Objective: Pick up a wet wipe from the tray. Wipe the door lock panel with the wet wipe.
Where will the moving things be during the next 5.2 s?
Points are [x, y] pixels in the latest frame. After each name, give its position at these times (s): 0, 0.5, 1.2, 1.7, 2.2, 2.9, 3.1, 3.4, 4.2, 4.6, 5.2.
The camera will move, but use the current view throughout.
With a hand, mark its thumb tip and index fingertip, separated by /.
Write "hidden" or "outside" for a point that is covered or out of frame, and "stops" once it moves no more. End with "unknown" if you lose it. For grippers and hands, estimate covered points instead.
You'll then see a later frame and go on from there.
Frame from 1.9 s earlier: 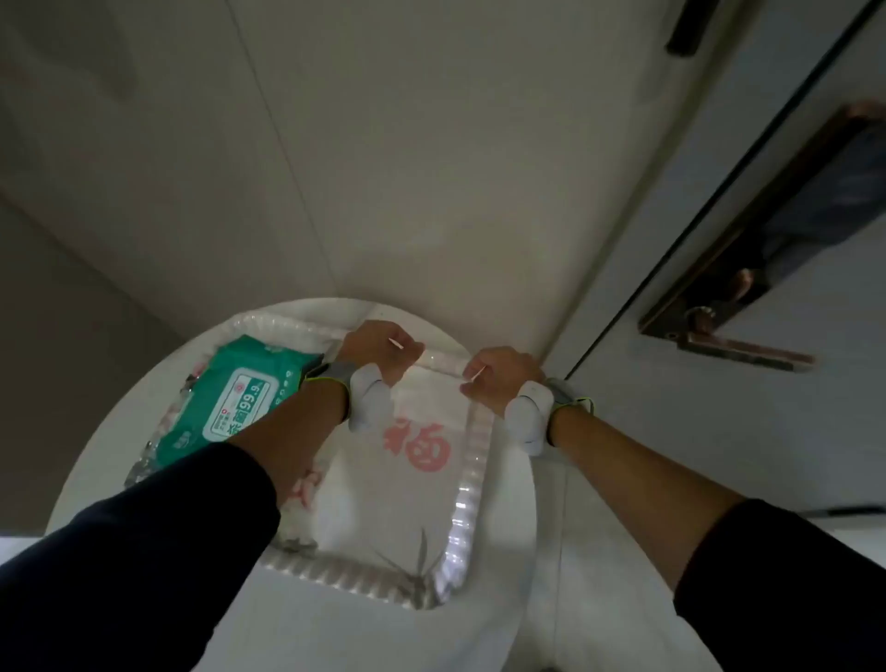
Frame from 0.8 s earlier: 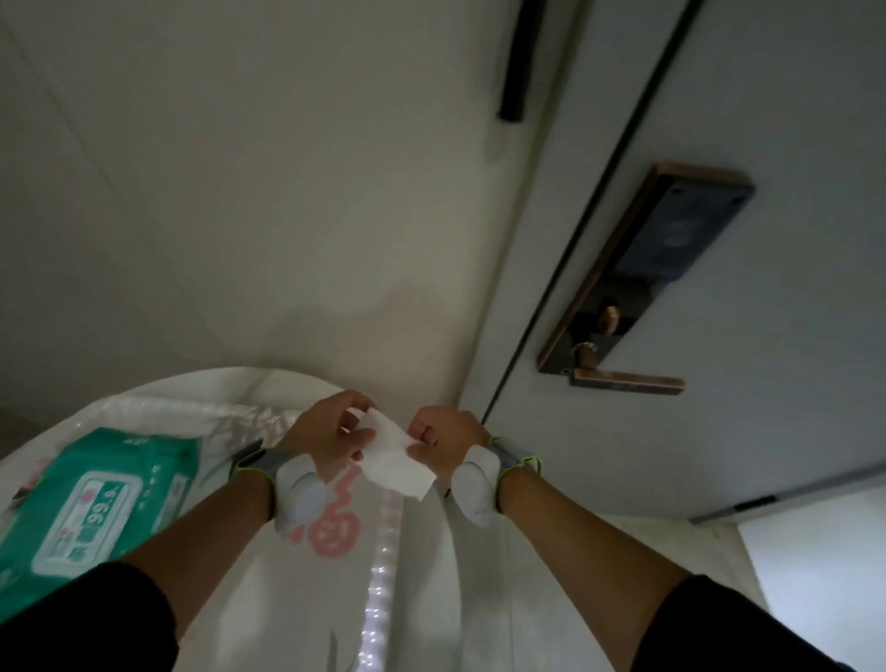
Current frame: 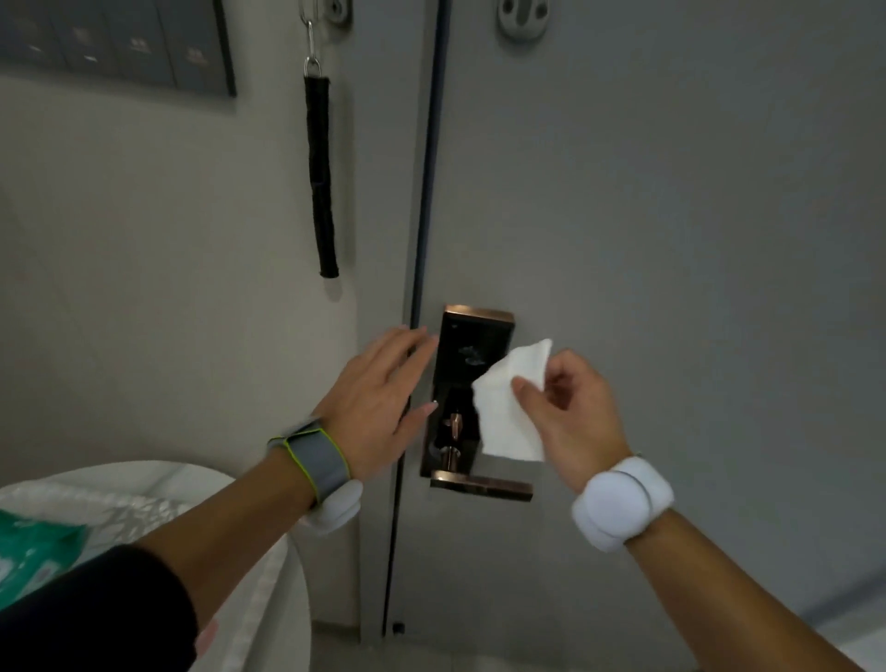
white wet wipe: [509, 403] [480, 364] [454, 358] [464, 357] [467, 365] [485, 458] [466, 455] [458, 455] [442, 481] [500, 462] [463, 489]
left hand: [429, 401]/[424, 336] [447, 398]/[429, 309] [430, 392]/[432, 307] [430, 392]/[432, 307] [430, 392]/[432, 310] [420, 453]/[421, 377] [424, 451]/[422, 373] [424, 450]/[422, 376] stops
right hand: [515, 382]/[533, 391] [481, 348]/[484, 349] [462, 356]/[456, 349] [476, 354]/[465, 350] [478, 367]/[465, 360] [493, 451]/[481, 441] [473, 452]/[461, 447] [472, 452]/[471, 471] [462, 494]/[441, 468] [509, 441]/[491, 449] [486, 496]/[463, 470]

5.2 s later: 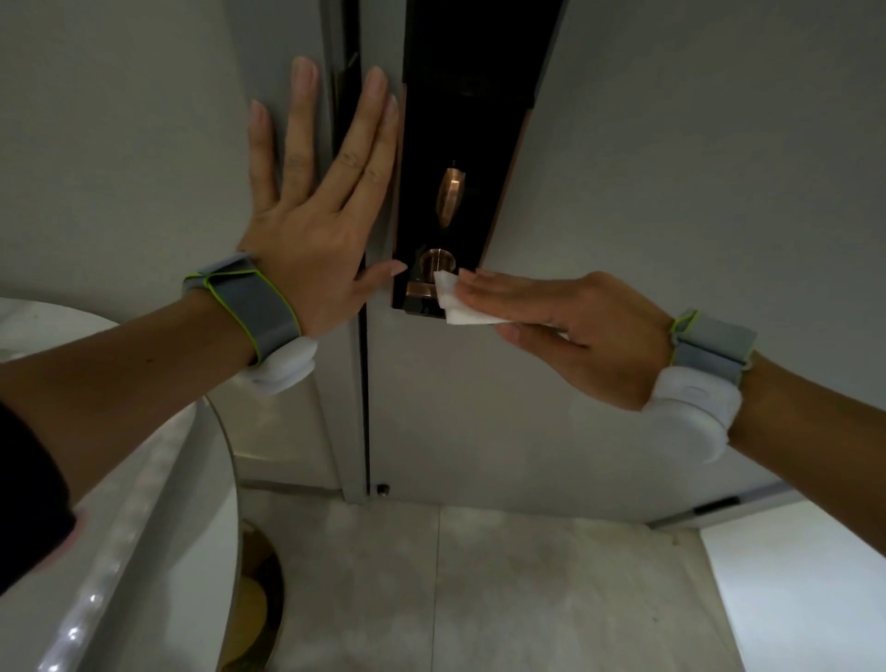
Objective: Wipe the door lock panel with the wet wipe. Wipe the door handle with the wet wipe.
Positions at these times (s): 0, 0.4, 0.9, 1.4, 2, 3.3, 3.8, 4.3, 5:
white wet wipe: [464, 303] [446, 299] [470, 301] [594, 337] [517, 302] [483, 306] [483, 305] [568, 254] [559, 273]
left hand: [399, 258]/[380, 97] [401, 258]/[380, 97] [396, 264]/[383, 97] [391, 292]/[415, 226] [408, 276]/[437, 274] [378, 217]/[412, 279] [381, 218]/[411, 280] [510, 243]/[496, 239] [532, 280]/[515, 262]
right hand: [502, 318]/[462, 277] [480, 320]/[444, 273] [510, 321]/[469, 275] [589, 304]/[561, 273] [548, 331]/[518, 282] [474, 308]/[477, 308] [477, 309]/[491, 307] [590, 229]/[575, 219] [571, 273]/[557, 231]

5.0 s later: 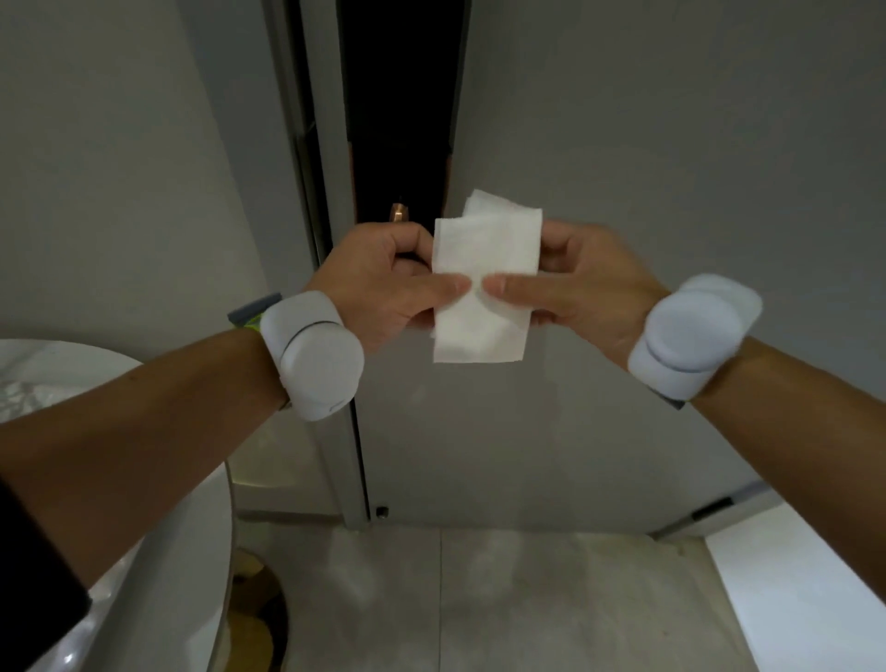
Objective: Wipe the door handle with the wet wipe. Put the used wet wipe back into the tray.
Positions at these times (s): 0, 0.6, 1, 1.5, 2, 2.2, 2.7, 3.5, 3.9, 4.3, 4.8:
white wet wipe: [485, 280] [464, 301] [400, 326] [384, 324] [474, 329] [493, 329] [538, 318] [522, 321] [450, 332] [384, 356] [292, 336]
left hand: [463, 287]/[453, 275] [406, 283]/[428, 257] [360, 281]/[367, 288] [361, 268]/[373, 297] [379, 272]/[375, 297] [378, 273]/[374, 299] [382, 275]/[373, 300] [376, 287]/[371, 302] [374, 290]/[373, 304] [374, 319]/[367, 325] [281, 327]/[271, 329]
right hand: [488, 279]/[478, 247] [485, 282]/[474, 275] [428, 312]/[405, 305] [373, 316]/[403, 299] [452, 331]/[487, 311] [469, 334]/[504, 308] [537, 304]/[537, 296] [511, 327]/[496, 319] [440, 349]/[427, 324] [382, 361]/[375, 351] [339, 328]/[311, 352]

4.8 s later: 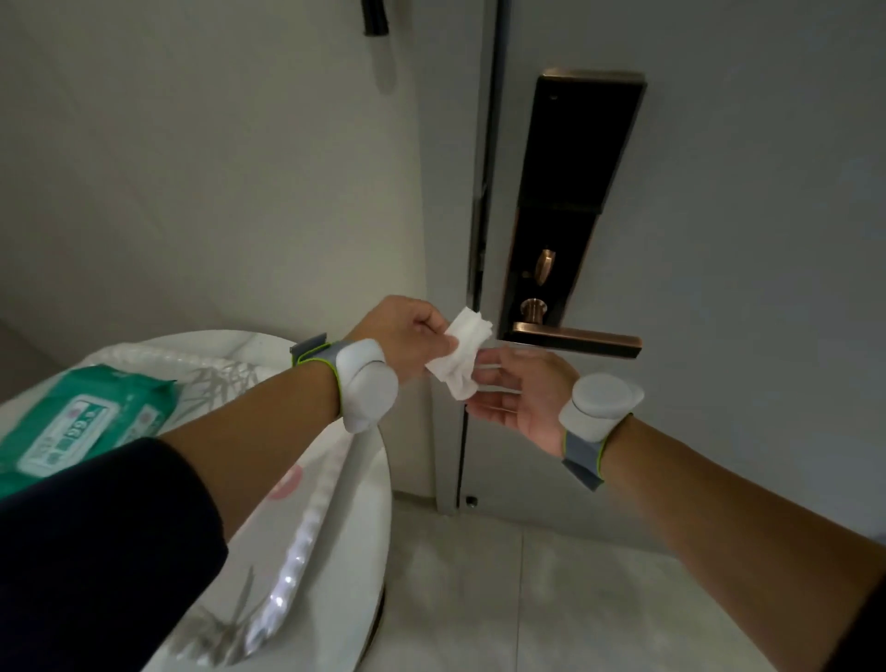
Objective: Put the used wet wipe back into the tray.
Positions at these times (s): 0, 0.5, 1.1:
white wet wipe: [461, 351] [332, 356] [295, 417]
left hand: [452, 343]/[449, 345] [289, 350]/[277, 331] [268, 400]/[277, 410]
right hand: [493, 346]/[471, 363] [351, 363]/[355, 350] [328, 393]/[327, 384]

